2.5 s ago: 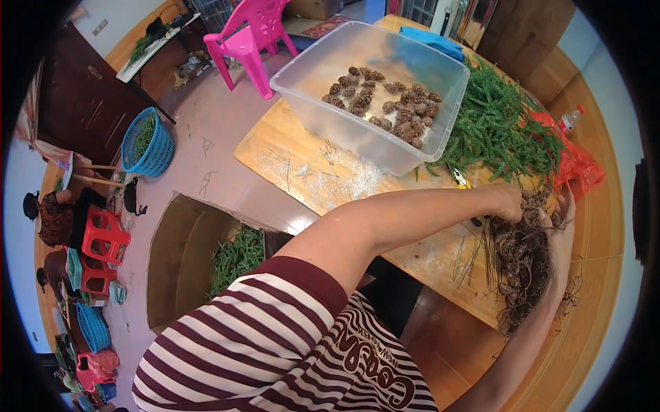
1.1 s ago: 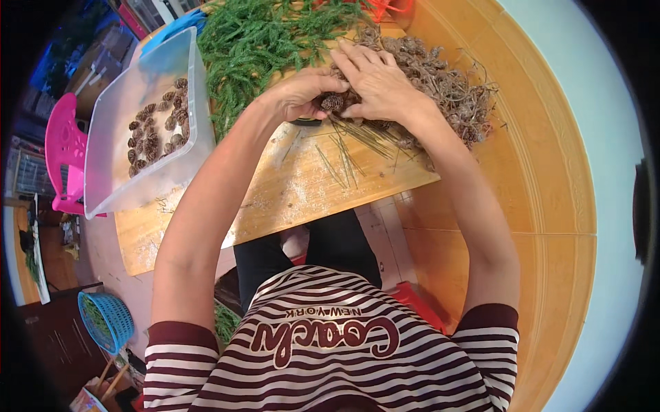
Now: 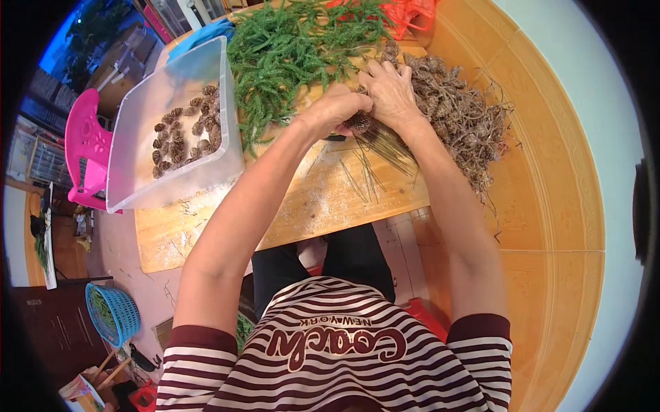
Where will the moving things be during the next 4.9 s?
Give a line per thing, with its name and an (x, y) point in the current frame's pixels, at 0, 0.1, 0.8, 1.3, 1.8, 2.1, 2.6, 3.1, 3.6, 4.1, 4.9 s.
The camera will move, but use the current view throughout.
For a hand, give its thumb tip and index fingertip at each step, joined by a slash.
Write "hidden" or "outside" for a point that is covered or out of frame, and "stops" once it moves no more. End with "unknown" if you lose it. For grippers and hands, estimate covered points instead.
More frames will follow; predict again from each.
handful of brown pine cones: (358, 122) (358, 122) (362, 118) (366, 118) (368, 122) (381, 127) (386, 122) (383, 121) (371, 129) (350, 123) (352, 142)
left hand: (373, 106)/(368, 114) (374, 104)/(369, 114) (369, 99)/(375, 111) (368, 98)/(373, 114) (376, 89)/(382, 107) (386, 97)/(386, 116) (389, 95)/(390, 116) (389, 95)/(388, 116) (379, 102)/(372, 126) (363, 95)/(354, 123) (366, 110)/(362, 137)
right hand: (365, 95)/(365, 83) (366, 92)/(366, 84) (363, 76)/(363, 81) (360, 79)/(361, 85) (362, 74)/(365, 79) (371, 75)/(376, 77) (382, 84)/(379, 72) (379, 79)/(374, 66) (366, 75)/(369, 79) (362, 76)/(360, 79) (355, 76)/(365, 78)

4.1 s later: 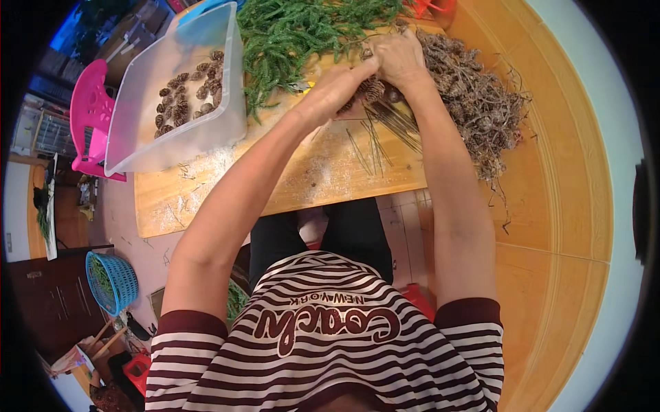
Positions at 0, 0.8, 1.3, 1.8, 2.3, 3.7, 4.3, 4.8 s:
handful of brown pine cones: (361, 93) (362, 113) (195, 71) hidden hidden hidden hidden hidden
left hand: (376, 66)/(365, 93) (378, 80)/(372, 108) (217, 28)/(219, 50) (251, 40)/(246, 25) (382, 78)/(365, 66) (186, 61)/(183, 57) (377, 66)/(390, 40) (378, 61)/(375, 55)
right hand: (377, 49)/(376, 53) (370, 49)/(381, 52) (386, 45)/(386, 35) (390, 55)/(388, 34) (384, 50)/(381, 40) (390, 46)/(392, 36) (395, 62)/(390, 47) (389, 48)/(393, 36)

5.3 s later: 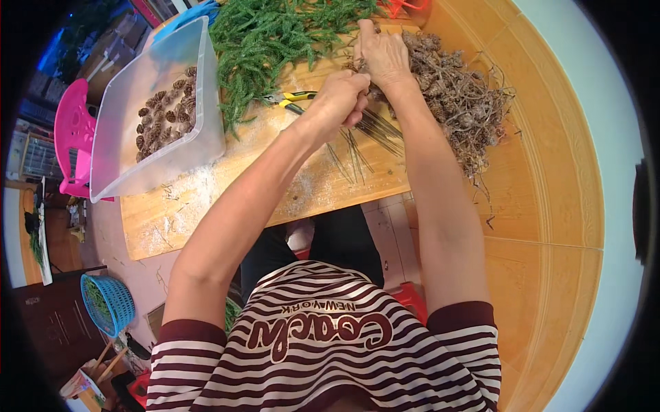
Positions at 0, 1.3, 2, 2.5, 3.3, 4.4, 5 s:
handful of brown pine cones: hidden hidden (359, 84) (350, 84) hidden (353, 81) (345, 104)
left hand: (362, 82)/(366, 95) (383, 81)/(349, 65) (372, 66)/(361, 86) (369, 68)/(352, 81) (363, 87)/(351, 98) (362, 88)/(345, 89) (364, 91)/(350, 109)
right hand: (359, 45)/(363, 32) (355, 43)/(362, 44) (364, 37)/(362, 29) (352, 33)/(360, 42) (358, 40)/(361, 37) (354, 35)/(360, 39) (352, 44)/(359, 44)

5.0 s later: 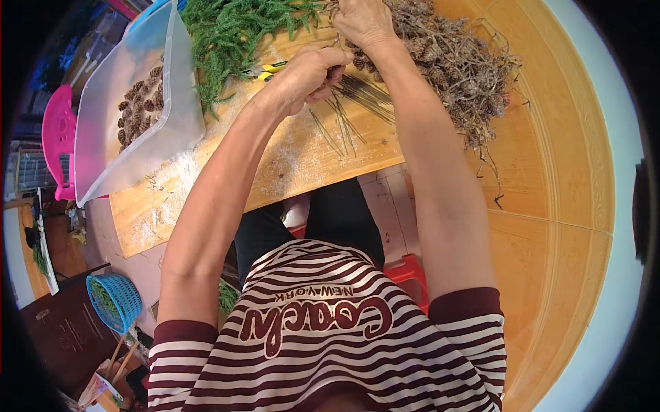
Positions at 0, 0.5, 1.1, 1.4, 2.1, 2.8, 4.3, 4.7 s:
tangled bunch of dried twigs with pine cones: (456, 64) (456, 59) (444, 53) (458, 58) (456, 63) (455, 62) (452, 63) (454, 57)
handful of brown pine cones: hidden hidden hidden hidden (349, 47) (333, 44) hidden (314, 68)
left hand: (352, 56)/(337, 78) (172, 43)/(173, 41) (320, 45)/(289, 4) (387, 39)/outside (359, 35)/(352, 47) (345, 30)/(342, 31) (343, 41)/(337, 19) (318, 51)/(324, 49)
right hand: (338, 9)/(346, 9) outside outside outside outside/(351, 1) outside/(351, 3) (337, 2)/(343, 3) outside

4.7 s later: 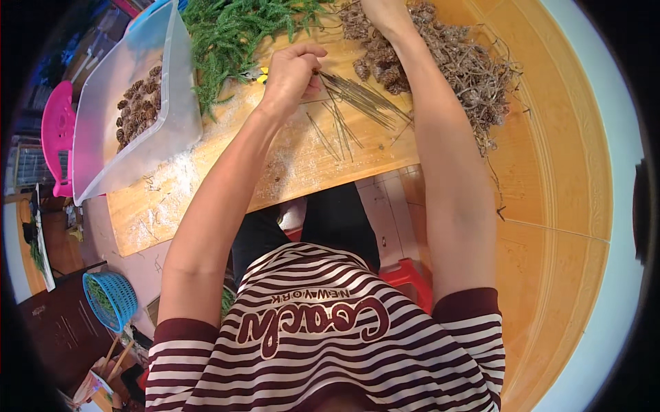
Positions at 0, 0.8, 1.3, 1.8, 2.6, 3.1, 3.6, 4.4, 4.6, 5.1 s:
tangled bunch of dried twigs with pine cones: (456, 64) (461, 66) (454, 64) (443, 66) (451, 69) (433, 68) (443, 74) (452, 70) stops
left hand: (318, 55)/(324, 53) (381, 47)/(367, 65) (126, 66)/(132, 55) (235, 68)/(233, 54) (385, 62)/(360, 47) (376, 57)/(363, 45) (367, 43)/(365, 47) (369, 48)/(370, 54) (368, 48)/(369, 55) (365, 53)/(365, 57)
right hand: outside outside/(368, 2) outside outside outside outside (413, 27)/outside (377, 42)/(384, 15) (364, 35)/(381, 21) (363, 42)/(366, 23)

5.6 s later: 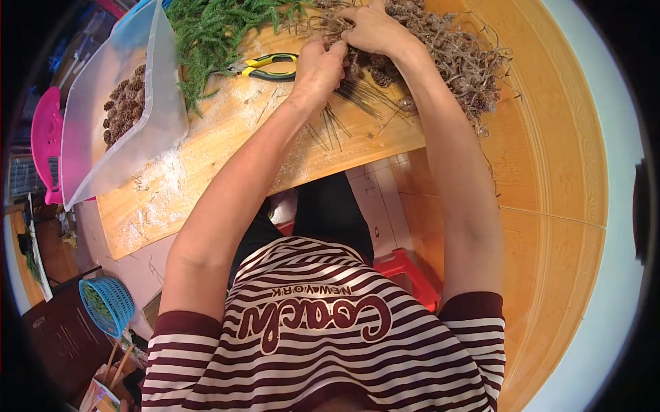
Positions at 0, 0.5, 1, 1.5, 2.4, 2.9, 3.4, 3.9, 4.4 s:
tangled bunch of dried twigs with pine cones: (441, 58) (438, 54) (442, 59) (441, 61) (443, 58) (425, 58) (440, 60) (445, 66) (448, 67)
small brown pine cone: hidden hidden hidden hidden hidden hidden (384, 43) (371, 41) (383, 55)
left hand: (345, 47)/(343, 56) (344, 46)/(345, 51) (345, 30)/(344, 38) (339, 37)/(337, 47) (165, 34)/(180, 33) (121, 99)/(121, 83) (388, 50)/(360, 29) (392, 50)/(369, 42) (398, 37)/(393, 48)
right hand: (347, 35)/(347, 8) (347, 22)/(359, 11) (343, 20)/(360, 15) (342, 16)/(352, 15) (370, 2)/(377, 5) outside/(392, 8) outside/(377, 4) outside outside/(369, 9)

